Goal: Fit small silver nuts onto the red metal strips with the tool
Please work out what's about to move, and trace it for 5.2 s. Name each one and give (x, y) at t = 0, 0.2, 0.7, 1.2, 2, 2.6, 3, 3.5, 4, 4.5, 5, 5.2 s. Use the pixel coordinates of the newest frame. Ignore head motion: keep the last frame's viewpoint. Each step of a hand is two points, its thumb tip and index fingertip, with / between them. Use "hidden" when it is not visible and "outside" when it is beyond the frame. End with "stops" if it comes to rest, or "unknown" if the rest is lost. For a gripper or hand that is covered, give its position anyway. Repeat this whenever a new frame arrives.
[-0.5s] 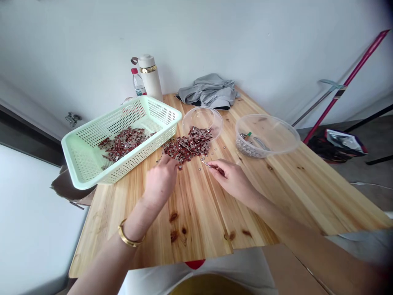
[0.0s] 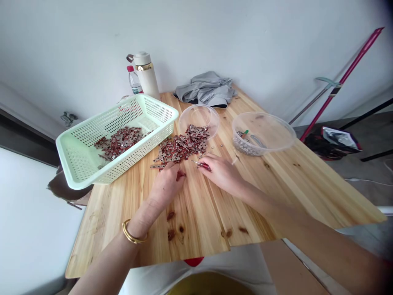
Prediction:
red-handled metal tool: (202, 165) (197, 163) (198, 163) (213, 171) (187, 173) (191, 176) (194, 175) (191, 178) (203, 174) (219, 159) (209, 162) (205, 165)
red metal strip: (181, 175) (182, 175) (182, 174) (182, 176) (180, 173) (181, 174) (181, 173) (181, 173) (170, 165) hidden hidden hidden
left hand: (180, 176)/(183, 177) (180, 178)/(182, 179) (180, 177)/(185, 177) (180, 177)/(186, 177) (178, 175)/(181, 168) (178, 175)/(184, 171) (178, 176)/(185, 174) (179, 175)/(184, 175) (163, 162)/(169, 160) (171, 164)/(171, 163) (174, 170)/(173, 170) (176, 173)/(177, 169)
right hand: (200, 166)/(199, 166) (201, 166)/(199, 168) (203, 164)/(199, 165) (209, 172)/(208, 176) (187, 172)/(186, 176) (191, 178)/(185, 176) (196, 179)/(187, 172) (196, 181)/(186, 177) (204, 176)/(195, 170) (216, 160)/(212, 157) (210, 163)/(209, 167) (201, 166)/(202, 168)

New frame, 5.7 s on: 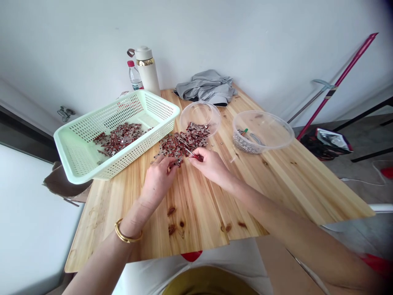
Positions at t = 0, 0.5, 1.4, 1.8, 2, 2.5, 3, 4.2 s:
red-handled metal tool: (193, 155) (191, 155) (202, 170) (204, 167) (205, 167) (205, 167) (205, 168) (198, 180)
red metal strip: (176, 163) (172, 164) (186, 168) (186, 173) (186, 173) (186, 176) (191, 172) (187, 173)
left hand: (173, 167)/(176, 163) (173, 165)/(176, 163) (188, 171)/(187, 170) (188, 177)/(185, 167) (186, 174)/(189, 174) (187, 180)/(191, 174) (188, 175)/(189, 177) (185, 174)/(189, 177)
right hand: (191, 159)/(191, 161) (185, 158)/(187, 161) (195, 171)/(196, 176) (196, 167)/(199, 174) (199, 168)/(201, 174) (199, 170)/(199, 173) (198, 170)/(198, 173) (200, 177)/(191, 177)

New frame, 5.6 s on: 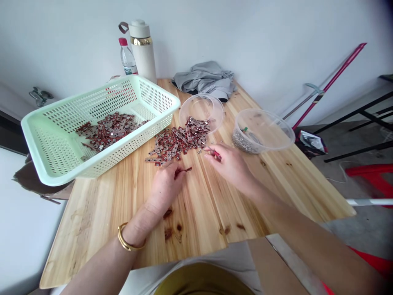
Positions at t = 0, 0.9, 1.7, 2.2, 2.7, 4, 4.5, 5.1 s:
red-handled metal tool: (212, 153) (200, 143) (189, 173) (192, 175) (193, 175) (183, 171) (184, 171) (191, 175)
red metal strip: (184, 170) (186, 172) (181, 172) (183, 170) (183, 170) (178, 175) (178, 174) (179, 172)
left hand: (181, 172)/(185, 174) (182, 173)/(185, 175) (179, 173)/(182, 175) (179, 173)/(181, 176) (180, 172)/(182, 175) (172, 176)/(182, 174) (173, 177)/(181, 174) (173, 176)/(177, 177)
right hand: (206, 155)/(203, 153) (201, 145)/(200, 148) (190, 174)/(186, 177) (195, 175)/(190, 180) (196, 172)/(191, 174) (184, 172)/(181, 174) (184, 173)/(183, 175) (193, 176)/(184, 169)

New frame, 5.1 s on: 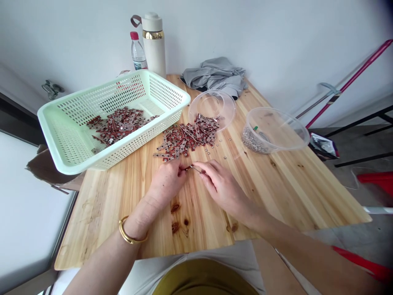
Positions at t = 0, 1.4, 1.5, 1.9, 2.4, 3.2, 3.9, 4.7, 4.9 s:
red-handled metal tool: (200, 171) (209, 166) (225, 162) (237, 153) (234, 156) (223, 166) (220, 168) (196, 174) (209, 169)
red metal strip: hidden hidden hidden hidden (192, 165) (191, 164) (186, 172) stops
left hand: (180, 171)/(184, 173) (180, 167)/(183, 171) (160, 144)/(163, 144) (184, 156)/(174, 155) (190, 164)/(189, 171) (196, 169)/(195, 168) (184, 173)/(188, 174) (184, 172)/(186, 174) (184, 172)/(184, 175)
right hand: (202, 173)/(192, 165) (212, 168)/(202, 163) (225, 164)/(216, 159) (233, 154)/(227, 152) (231, 156)/(228, 159) (221, 165)/(218, 170) (215, 169)/(216, 174) (200, 174)/(193, 176) (205, 174)/(197, 165)

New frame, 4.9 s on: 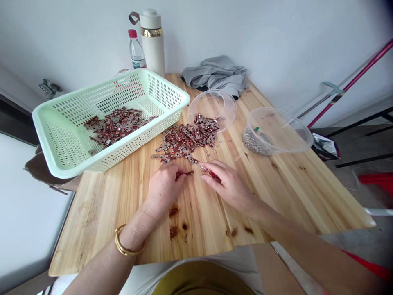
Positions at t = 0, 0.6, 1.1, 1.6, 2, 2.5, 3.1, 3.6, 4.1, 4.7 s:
red-handled metal tool: (209, 172) (200, 176) (223, 158) (225, 141) (196, 170) (197, 169) (191, 168) (190, 171) (203, 172) (200, 177)
right hand: (205, 177)/(197, 167) (204, 178)/(197, 179) (219, 161)/(213, 158) (222, 144)/(220, 147) (191, 172)/(190, 175) (192, 170)/(191, 173) (191, 170)/(187, 172) (191, 173)/(188, 176) (200, 175)/(197, 170) (200, 177)/(199, 183)

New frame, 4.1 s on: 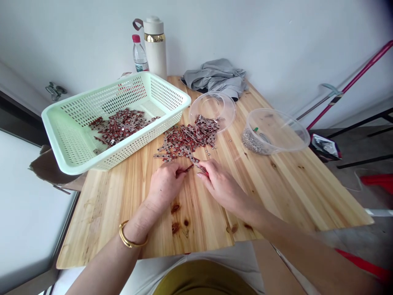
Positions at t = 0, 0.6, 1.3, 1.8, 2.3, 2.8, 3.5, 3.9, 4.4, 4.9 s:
red-handled metal tool: (203, 170) (200, 175) (200, 175) (220, 156) (221, 147) (205, 166) (206, 165) (205, 166) (214, 166) (209, 170)
red metal strip: (187, 168) (188, 169) (188, 169) (189, 168) (204, 166) (196, 165) (195, 166) (195, 166) (201, 164) (200, 164)
left hand: (183, 173)/(186, 173) (182, 173)/(186, 172) (182, 173)/(187, 173) (184, 172)/(188, 170) (196, 167)/(203, 165) (194, 167)/(198, 168) stops
right hand: (201, 173)/(197, 168) (200, 175)/(200, 181) (201, 175)/(200, 181) (217, 157)/(214, 156) (219, 150)/(217, 152) (206, 167)/(205, 171) (205, 165)/(208, 173) (205, 166)/(204, 171) (215, 171)/(206, 161) (212, 177)/(200, 167)

